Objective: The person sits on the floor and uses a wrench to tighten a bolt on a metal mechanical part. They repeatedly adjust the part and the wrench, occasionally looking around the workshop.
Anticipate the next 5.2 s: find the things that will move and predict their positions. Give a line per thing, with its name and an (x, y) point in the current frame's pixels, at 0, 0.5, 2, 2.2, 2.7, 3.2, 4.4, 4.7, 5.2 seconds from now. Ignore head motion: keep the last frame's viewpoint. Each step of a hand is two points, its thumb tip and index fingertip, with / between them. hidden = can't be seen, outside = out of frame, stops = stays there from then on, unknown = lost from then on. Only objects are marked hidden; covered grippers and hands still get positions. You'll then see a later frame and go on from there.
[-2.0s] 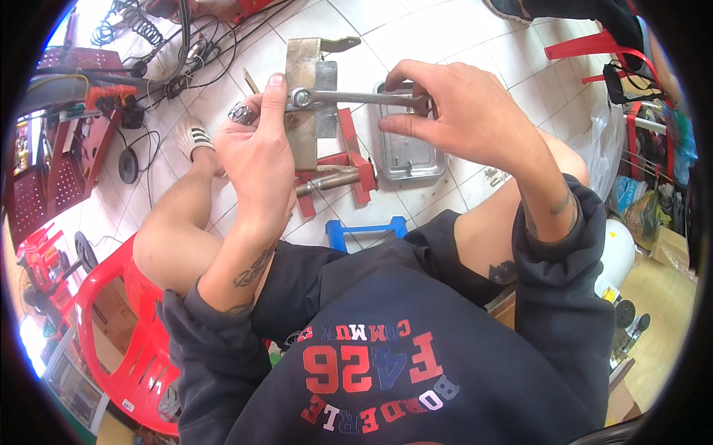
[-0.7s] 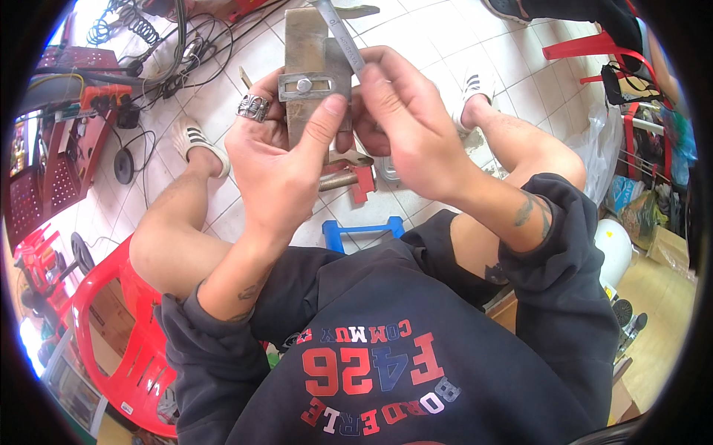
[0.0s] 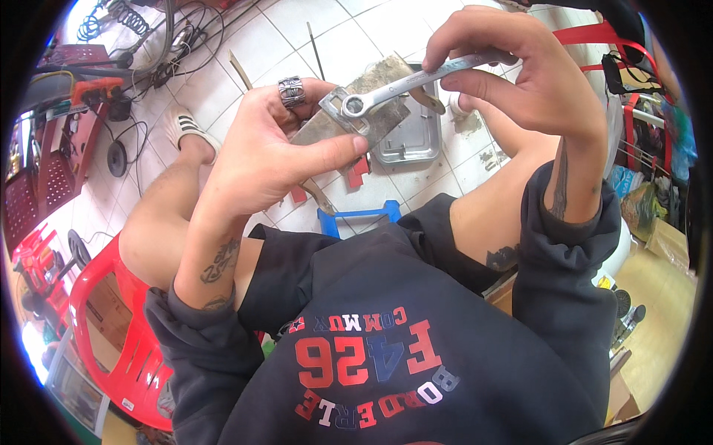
silver combination wrench: (427, 78) (409, 106) (421, 97) (407, 124) (411, 132) (399, 118) (385, 118) (376, 113) (379, 102)
brass-coloured metal bracket with bolted plate: (359, 111) (365, 145) (343, 148) (351, 160) (380, 182) (373, 173) (361, 149) (350, 140) (353, 130)
left hand: (361, 139)/(351, 110) (362, 180)/(359, 140) (303, 116)/(335, 120) (313, 132)/(339, 142) (373, 204)/(368, 179) (384, 209)/(375, 164) (378, 159)/(363, 143) (365, 162)/(349, 119) (348, 156)/(338, 128)
right hand: (445, 86)/(427, 59) (424, 107)/(424, 92) (425, 103)/(440, 84) (414, 129)/(426, 106) (404, 149)/(423, 103) (402, 137)/(411, 97) (411, 162)/(399, 106) (419, 146)/(408, 93) (407, 126)/(406, 93)

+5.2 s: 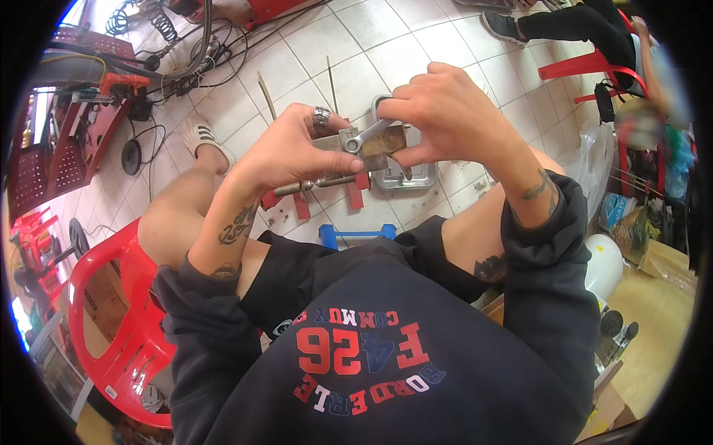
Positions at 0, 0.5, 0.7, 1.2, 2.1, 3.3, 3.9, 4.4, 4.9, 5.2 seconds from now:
silver combination wrench: (382, 125) (384, 127) (393, 117) (433, 64) (353, 79) (396, 71) (352, 113) (352, 124) (353, 118) (354, 117)
brass-coloured metal bracket with bolted plate: (360, 146) (356, 139) (360, 141) (301, 78) (303, 70) (330, 102) (328, 114) (332, 108) (337, 113) (342, 111)
left hand: (355, 165)/(348, 144) (352, 158)/(347, 139) (359, 159)/(354, 142) (293, 57)/(311, 75) (274, 57)/(323, 50) (283, 64)/(362, 75) (283, 73)/(354, 78) (294, 76)/(358, 91) (309, 76)/(364, 97) (305, 80)/(368, 108)
right hand: (402, 145)/(403, 119) (402, 140)/(376, 109) (401, 124)/(374, 89) (400, 55)/(391, 72) (332, 83)/(332, 76) (350, 88)/(349, 74) (353, 122)/(334, 103) (364, 120)/(336, 101) (368, 119)/(348, 106) (364, 124)/(353, 111)

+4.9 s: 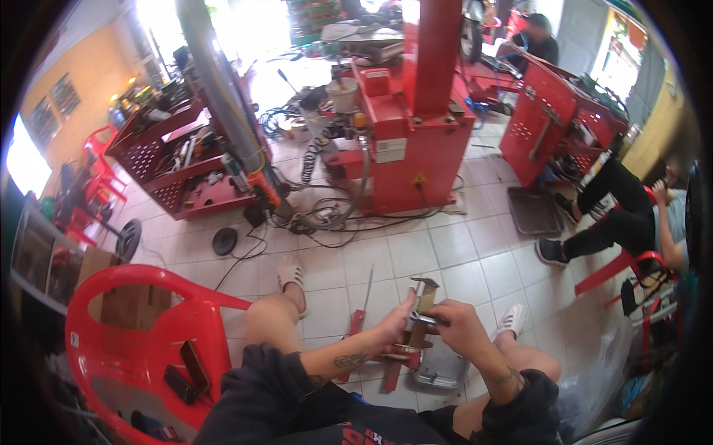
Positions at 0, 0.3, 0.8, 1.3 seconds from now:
left hand: (414, 286)/(439, 310) (411, 288)/(438, 317) (406, 280)/(441, 310) (402, 277)/(441, 300)

